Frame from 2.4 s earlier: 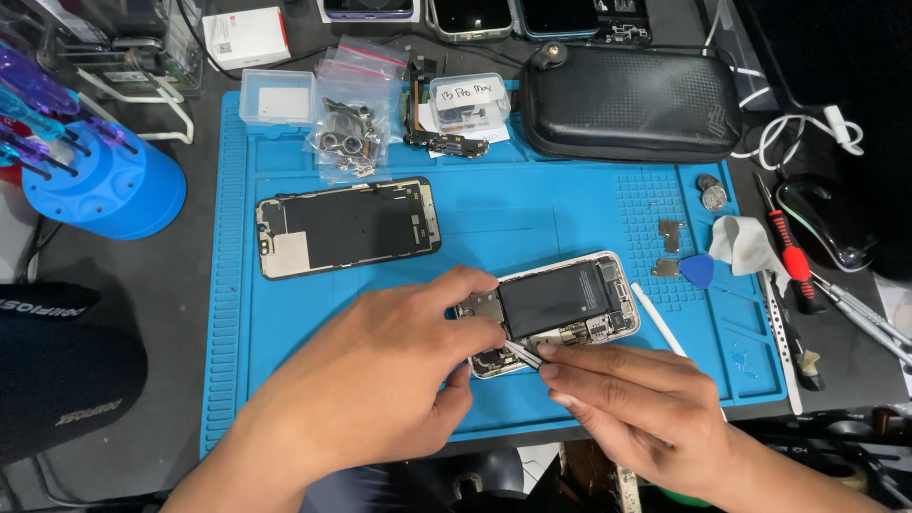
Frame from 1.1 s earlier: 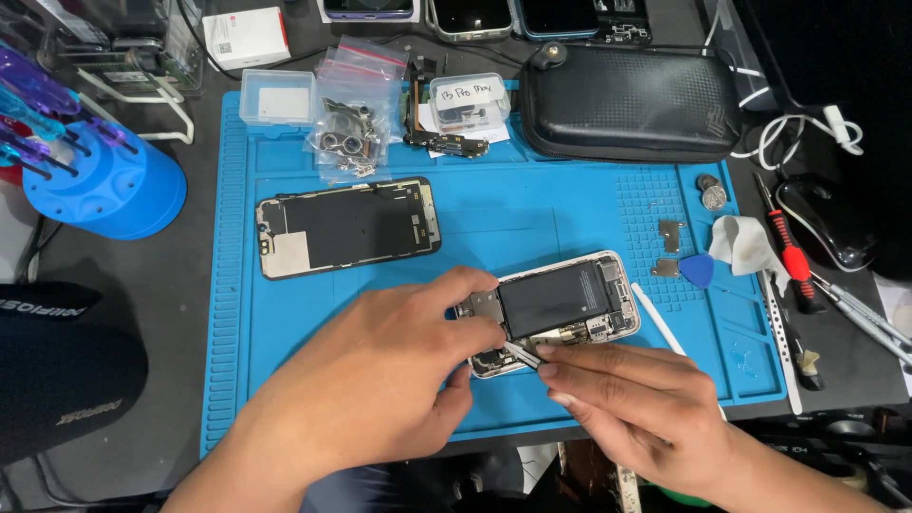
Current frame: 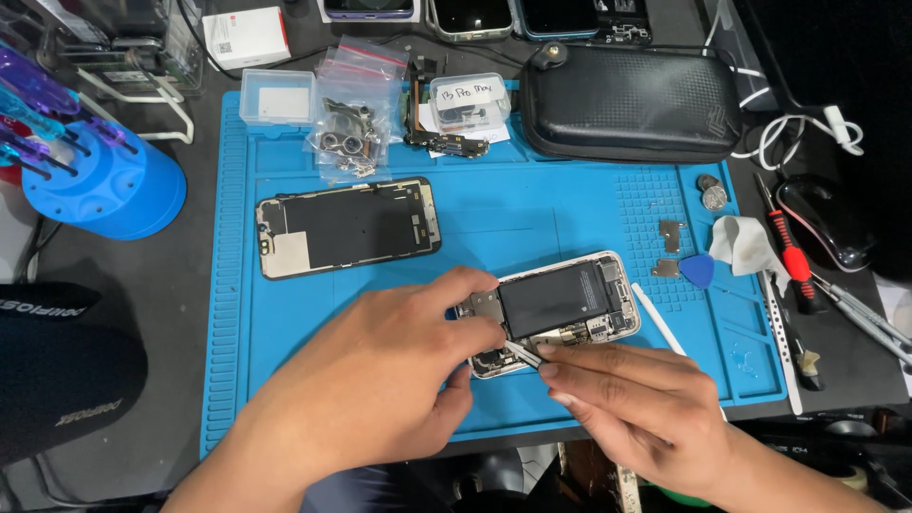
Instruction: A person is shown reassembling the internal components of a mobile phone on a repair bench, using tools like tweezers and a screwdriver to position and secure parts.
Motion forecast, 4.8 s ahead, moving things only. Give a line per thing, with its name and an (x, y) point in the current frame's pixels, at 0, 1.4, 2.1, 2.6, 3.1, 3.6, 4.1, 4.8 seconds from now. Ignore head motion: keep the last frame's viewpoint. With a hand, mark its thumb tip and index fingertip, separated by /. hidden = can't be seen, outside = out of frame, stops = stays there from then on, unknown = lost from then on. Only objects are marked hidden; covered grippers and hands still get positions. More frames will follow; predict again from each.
right hand: (564, 396)/(545, 375) (565, 402)/(544, 382) (570, 399)/(551, 386) (568, 397)/(549, 385) (571, 402)/(555, 392) (571, 404)/(551, 393) (576, 404)/(557, 394) (574, 402)/(558, 389)

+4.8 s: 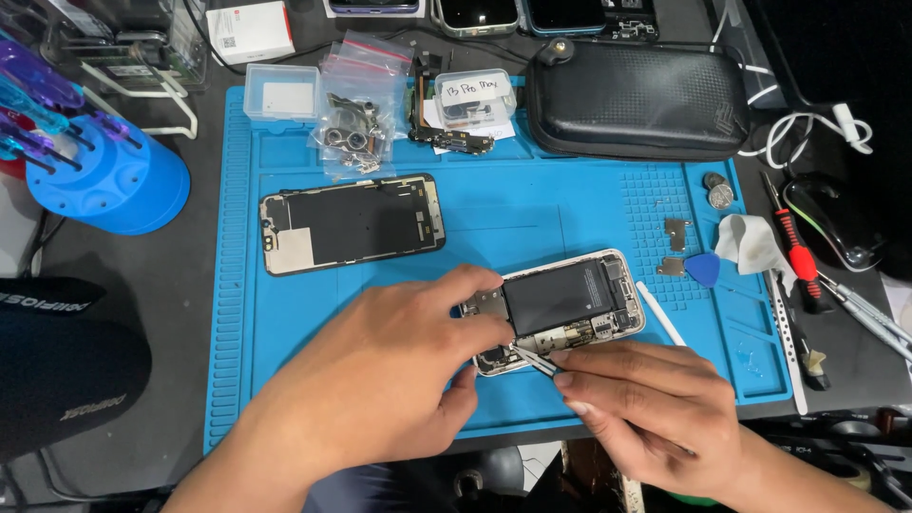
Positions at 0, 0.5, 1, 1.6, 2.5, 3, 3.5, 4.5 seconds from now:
left hand: (464, 370)/(499, 347) (465, 373)/(500, 347) (464, 371)/(499, 348) (464, 373)/(497, 349) (466, 373)/(499, 350) (466, 374)/(498, 348) (466, 376)/(493, 340) (473, 380)/(482, 367)

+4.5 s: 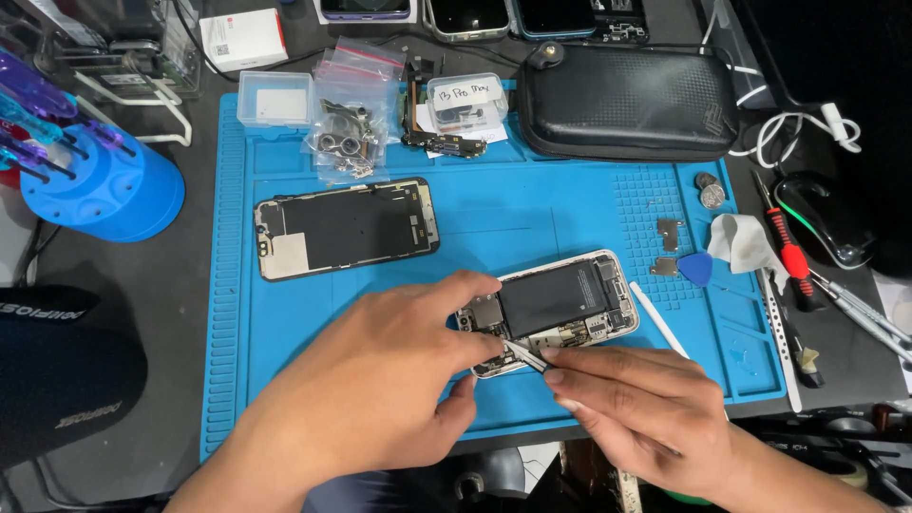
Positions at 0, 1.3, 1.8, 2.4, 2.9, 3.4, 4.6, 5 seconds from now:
black tweezers with white tips: (583, 392) (582, 393) (582, 392) (582, 396) (582, 396) (601, 397) (607, 408) (598, 412)
left hand: (466, 382)/(476, 369) (465, 380)/(481, 360) (463, 379)/(483, 357) (464, 375)/(477, 364) (465, 378)/(478, 361) (487, 401)/(483, 369) (470, 400)/(479, 366) (466, 398)/(480, 359)
right hand: (572, 403)/(553, 384) (571, 402)/(551, 385) (571, 401)/(552, 382) (570, 403)/(550, 387) (570, 403)/(550, 387) (574, 398)/(562, 383) (584, 410)/(569, 396) (579, 417)/(560, 403)

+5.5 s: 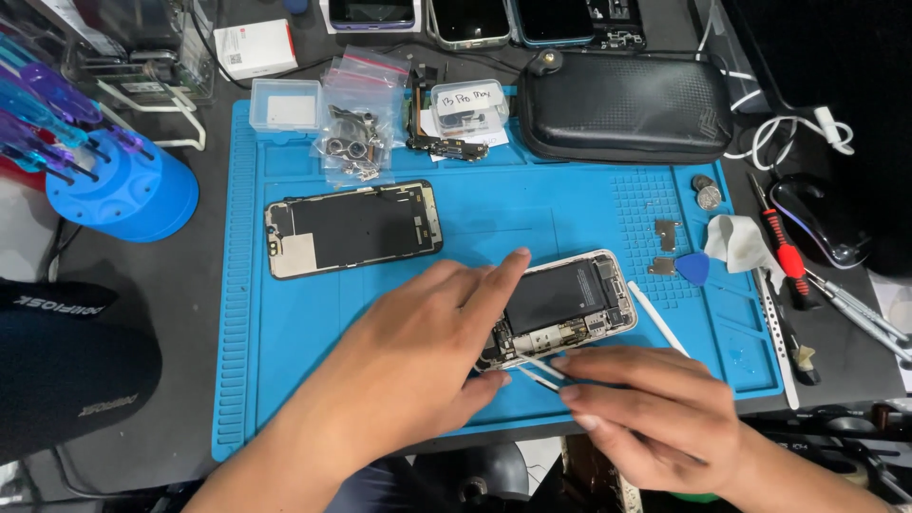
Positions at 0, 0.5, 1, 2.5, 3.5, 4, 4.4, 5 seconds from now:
opened phone body with exposed battery: (546, 312) (534, 308) (573, 304) (486, 347) stops
black tweezers with white tips: (606, 402) (728, 308) (734, 320) (704, 395) (625, 371) stops
left hand: (503, 379)/(521, 256) (533, 386)/(502, 290) (474, 303)/(582, 213) (469, 395)/(464, 320) (475, 392)/(519, 340) stops
right hand: (585, 411)/(568, 398) (746, 352)/(705, 313) (698, 315)/(694, 313) (686, 426)/(657, 374) (582, 381)/(580, 355) stops

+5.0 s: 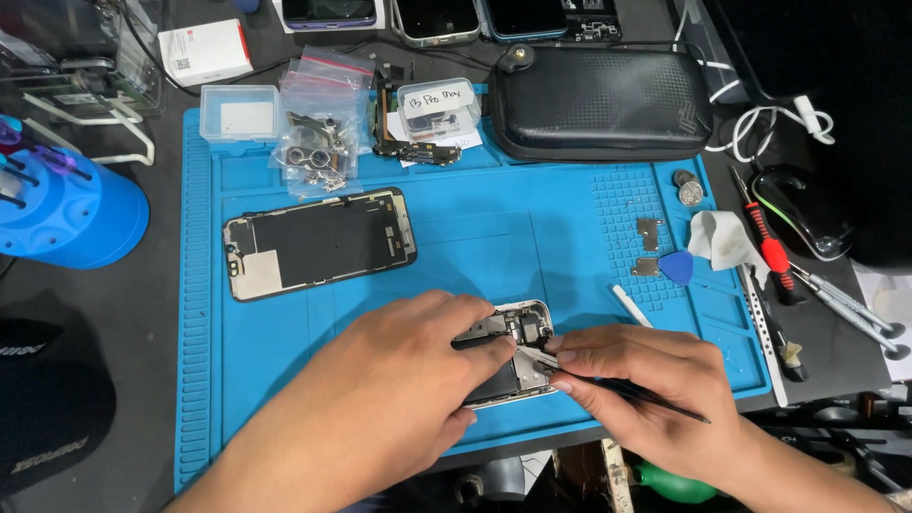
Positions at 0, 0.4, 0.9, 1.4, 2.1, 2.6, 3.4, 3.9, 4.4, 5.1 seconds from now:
black tweezers with white tips: (607, 382) (608, 382) (607, 381) (616, 384) (614, 363) (605, 370) (603, 387) (605, 363) (603, 371) (605, 372)
right hand: (564, 389)/(560, 367) (564, 391)/(561, 366) (563, 389)/(563, 367) (570, 392)/(573, 367) (546, 420)/(521, 339) (539, 408)/(521, 339) (529, 417)/(525, 350) (528, 417)/(520, 332) (531, 413)/(522, 343) (531, 419)/(528, 342)

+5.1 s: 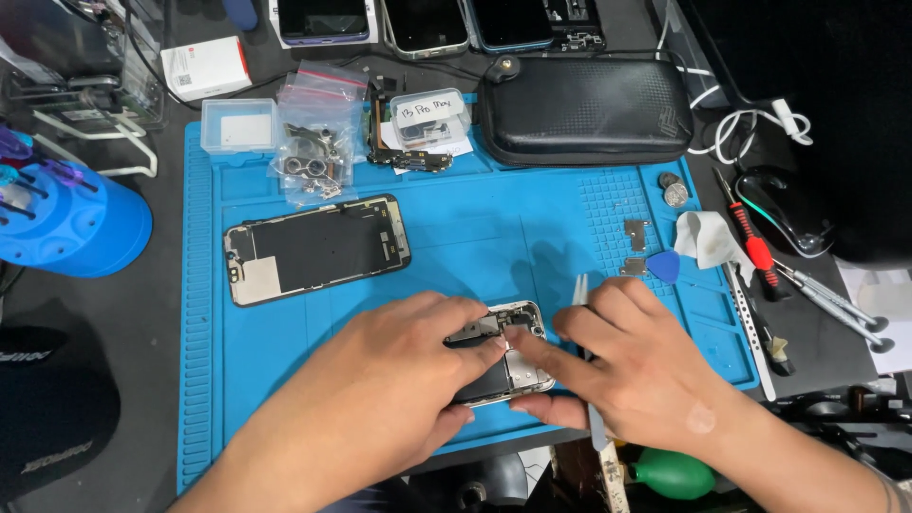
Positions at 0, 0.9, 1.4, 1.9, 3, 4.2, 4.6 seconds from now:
opened phone body with exposed battery: (460, 359) (460, 360) (460, 357) (460, 357) (459, 358) (504, 334) (495, 332)
black tweezers with white tips: (589, 362) (583, 372) (616, 363) (593, 364) (588, 377) (687, 359) (603, 388)
left hand: (458, 414)/(495, 352) (460, 410)/(498, 344) (458, 412)/(497, 352) (456, 402)/(500, 345) (454, 413)/(501, 304) (484, 391)/(471, 296) (522, 385)/(456, 233)
right hand: (518, 410)/(514, 334) (512, 399)/(512, 341) (531, 406)/(538, 334) (525, 401)/(510, 335) (517, 399)/(511, 342) (619, 342)/(609, 330) (531, 422)/(536, 336)

